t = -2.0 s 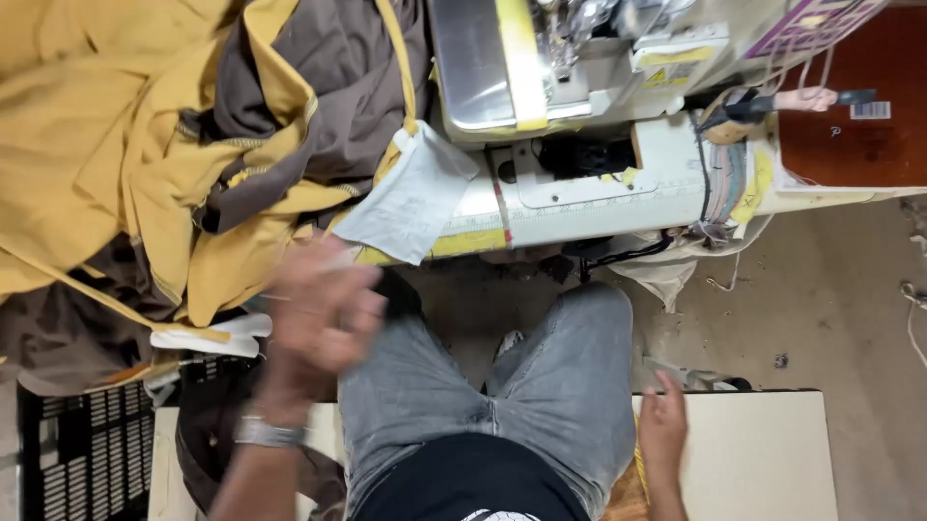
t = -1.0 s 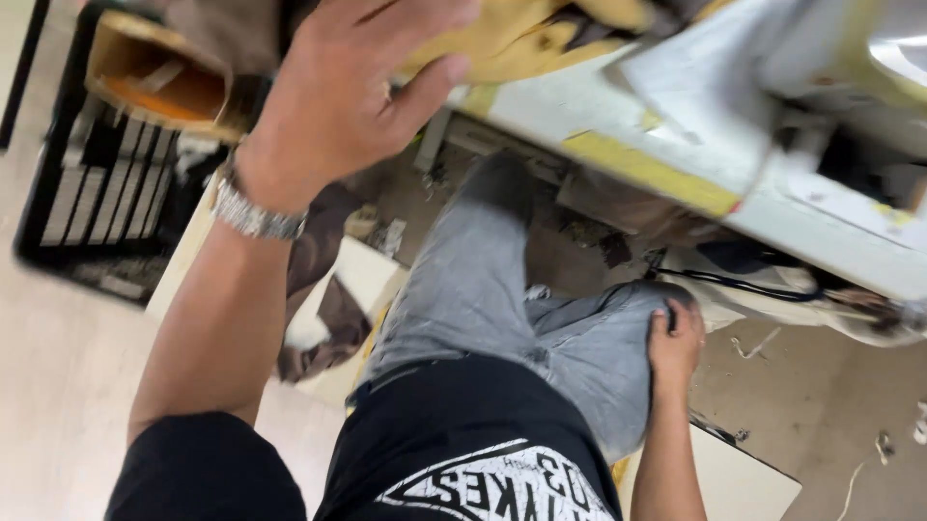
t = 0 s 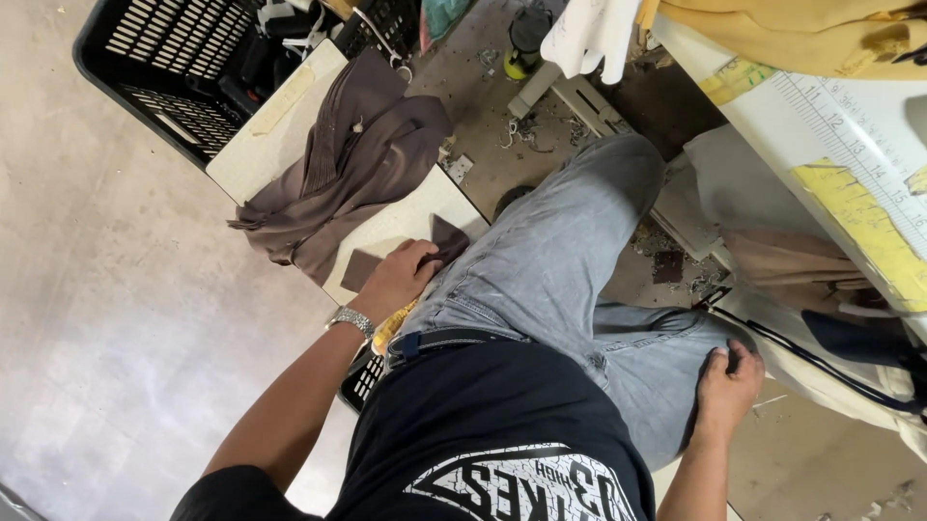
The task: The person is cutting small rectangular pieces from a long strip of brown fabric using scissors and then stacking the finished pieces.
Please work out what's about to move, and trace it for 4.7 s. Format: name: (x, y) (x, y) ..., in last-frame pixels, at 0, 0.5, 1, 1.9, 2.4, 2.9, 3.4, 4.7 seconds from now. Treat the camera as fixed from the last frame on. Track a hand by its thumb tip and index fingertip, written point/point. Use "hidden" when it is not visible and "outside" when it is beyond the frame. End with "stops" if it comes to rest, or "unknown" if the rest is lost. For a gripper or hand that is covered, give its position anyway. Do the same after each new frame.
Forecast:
stack of long brown fabric strips: (369, 174) (369, 174) (355, 142) (423, 225) (726, 362) (739, 327) (730, 317) (726, 336)
small brown fabric scrap: (398, 260) (431, 280) (431, 280) (431, 280) (431, 280) (431, 280) (431, 280) hidden
left hand: (437, 261)/(437, 258) (338, 108)/(327, 95) (441, 124)/(436, 100) (337, 219)/(318, 189) (420, 255)/(419, 232) (771, 345)/(785, 324) (754, 338)/(778, 306) (758, 361)/(795, 335)
right hand: (724, 352)/(733, 343) (723, 350)/(731, 342) (720, 349)/(726, 339) (464, 210)/(460, 186) (873, 387)/(814, 406) (709, 359)/(811, 331) (727, 340)/(731, 323) (722, 348)/(720, 354)

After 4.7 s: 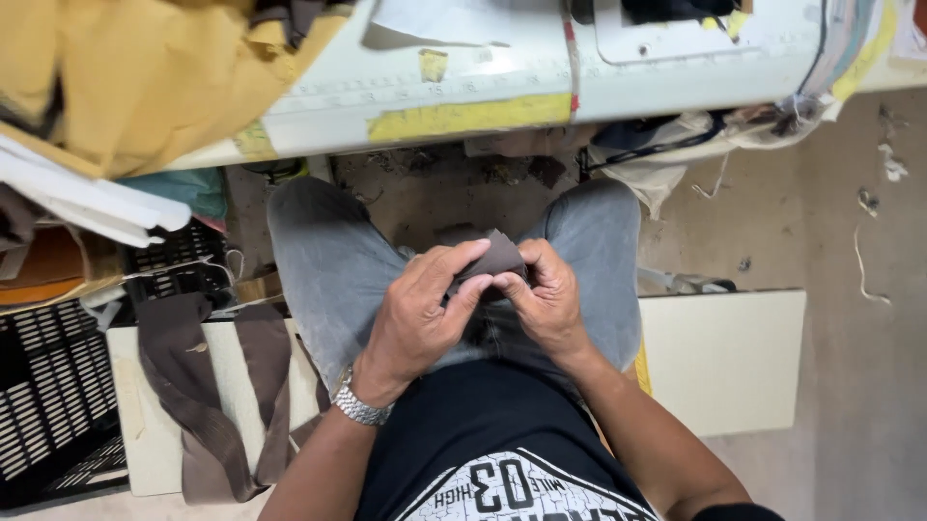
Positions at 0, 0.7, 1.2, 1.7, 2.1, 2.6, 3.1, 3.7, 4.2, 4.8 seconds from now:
pile of yellow and brown garments: (145, 72) (145, 72) (145, 72) (145, 72) (145, 72) outside outside outside outside outside
stack of long brown fabric strips: (492, 260) (480, 240) (423, 111) (175, 103) (496, 78) (542, 227) (464, 169) (391, 114) (347, 114) (274, 97)
yellow fabric tie with white tag: (87, 195) (45, 107) (222, 235) (409, 371) (323, 255) (422, 144) (685, 168) (365, 181) (349, 183) (179, 172)
white paper note: (442, 20) (442, 20) (442, 20) (442, 20) outside outside outside outside outside outside
left hand: (488, 280)/(484, 241) outside unknown
right hand: (502, 269)/(511, 270) (502, 237)/(499, 232) (457, 58)/outside (100, 27)/outside outside (585, 186)/(562, 151) (776, 274)/(740, 243) (332, 0)/(369, 19) outside outside

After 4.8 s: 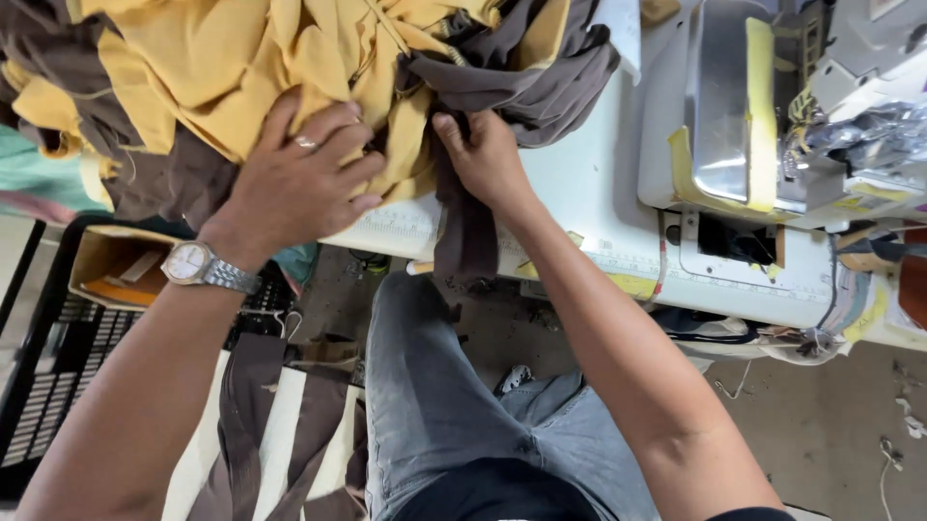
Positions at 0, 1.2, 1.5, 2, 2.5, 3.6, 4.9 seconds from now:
pile of yellow and brown garments: (319, 72) (385, 133) (358, 154) (358, 154) hidden hidden hidden
stack of long brown fabric strips: (463, 217) (468, 265) (487, 293) (544, 342) (524, 356) (517, 351) (502, 363)
long brown fabric strip: hidden hidden hidden hidden (248, 406) (236, 379) (251, 445)
bunch of long brown fabric strips: (243, 434) (243, 434) (243, 434) (243, 434) (242, 453) (231, 439) (294, 460)
left hand: (375, 184)/(368, 142) (277, 150)/(265, 120) (473, 318)/(458, 243) (312, 346)/(324, 351) (255, 381)/(242, 388) (242, 364)/(217, 329) (220, 421)/(210, 432)
right hand: (437, 117)/(480, 143) (488, 255)/(491, 255) (506, 297)/(506, 291) (560, 339)/(559, 333) (536, 355)/(534, 350) (532, 344)/(529, 344) (512, 353)/(508, 352)

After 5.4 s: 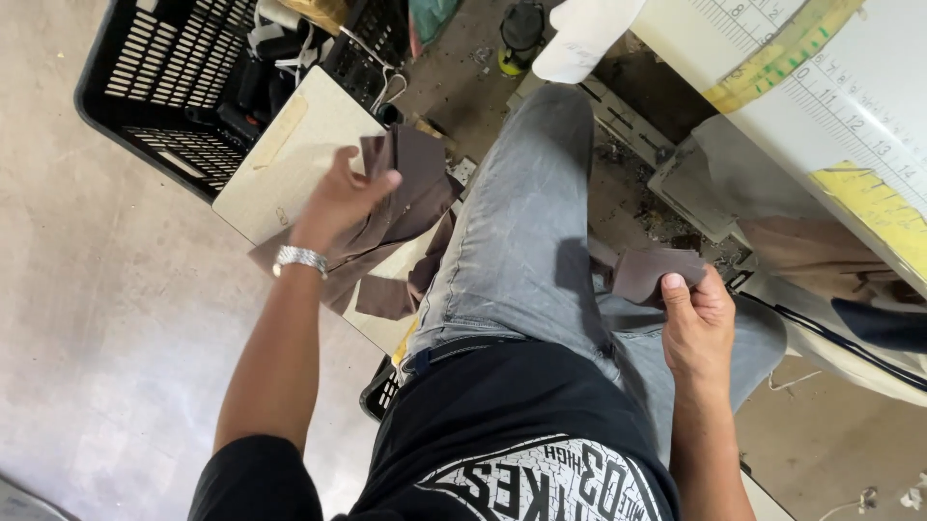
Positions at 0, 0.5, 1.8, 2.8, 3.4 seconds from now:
stack of long brown fabric strips: (655, 274) (651, 267) (674, 275) (789, 364) (769, 353)
long brown fabric strip: (369, 195) (342, 179) (212, 123) (805, 332) (760, 286)
bunch of long brown fabric strips: (391, 210) (313, 215) (351, 191) stops
left hand: (403, 178)/(357, 157) (420, 177)/(431, 136) (141, 44)/(150, 52) (771, 318)/(797, 318) (772, 325)/(802, 324)
right hand: (675, 272)/(672, 269) (674, 265)/(670, 263) (695, 280)/(692, 266) (780, 369)/(784, 359) (757, 362)/(771, 360)

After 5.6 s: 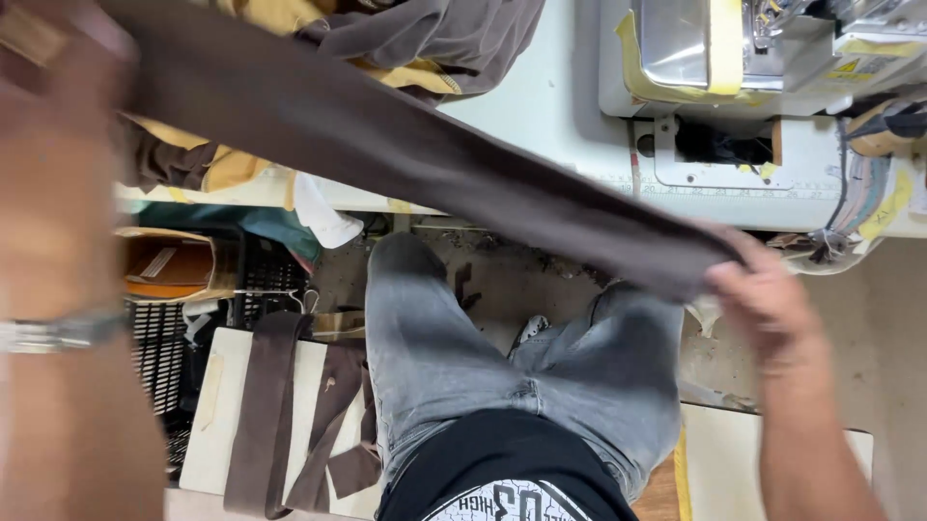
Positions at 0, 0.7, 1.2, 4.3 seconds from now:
stack of long brown fabric strips: (420, 152) (479, 150) (422, 140) (410, 145)
left hand: (97, 21)/(62, 72) (246, 114)/(246, 95) (218, 114)/(214, 101) unknown
right hand: (707, 270)/(700, 224) (693, 131)/(715, 132) (618, 170)/(637, 149) (605, 379)/(560, 327)

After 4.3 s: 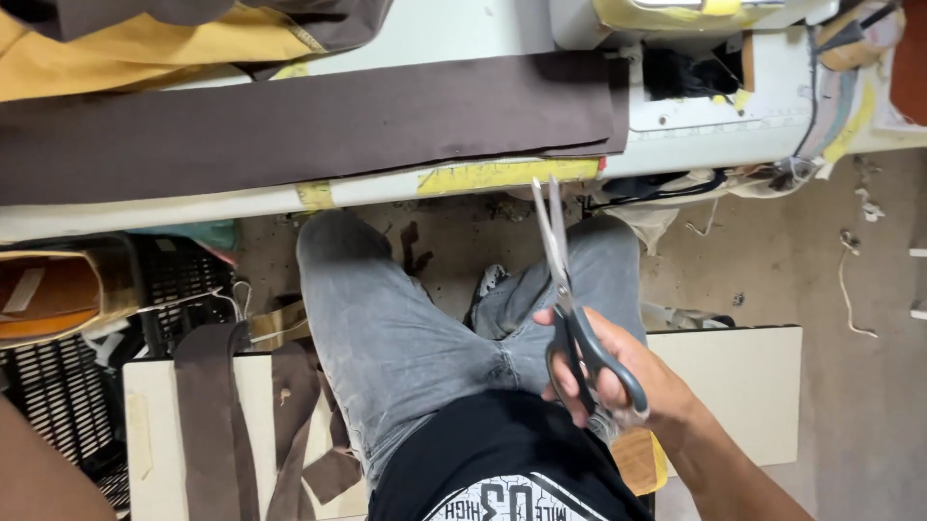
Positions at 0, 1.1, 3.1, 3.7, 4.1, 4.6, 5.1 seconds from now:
stack of long brown fabric strips: (319, 127) (300, 138) (310, 130) (291, 130) (295, 129) (288, 128) (287, 131)
black-handled scissors: (568, 311) (533, 276) (495, 279) (504, 268) (510, 262) (490, 234) (484, 210)
right hand: (603, 386)/(536, 318) (540, 337)/(508, 279) (507, 330)/(467, 291) (513, 322)/(477, 281) (512, 317)/(484, 273) (489, 288)/(467, 243) (474, 264)/(458, 223)

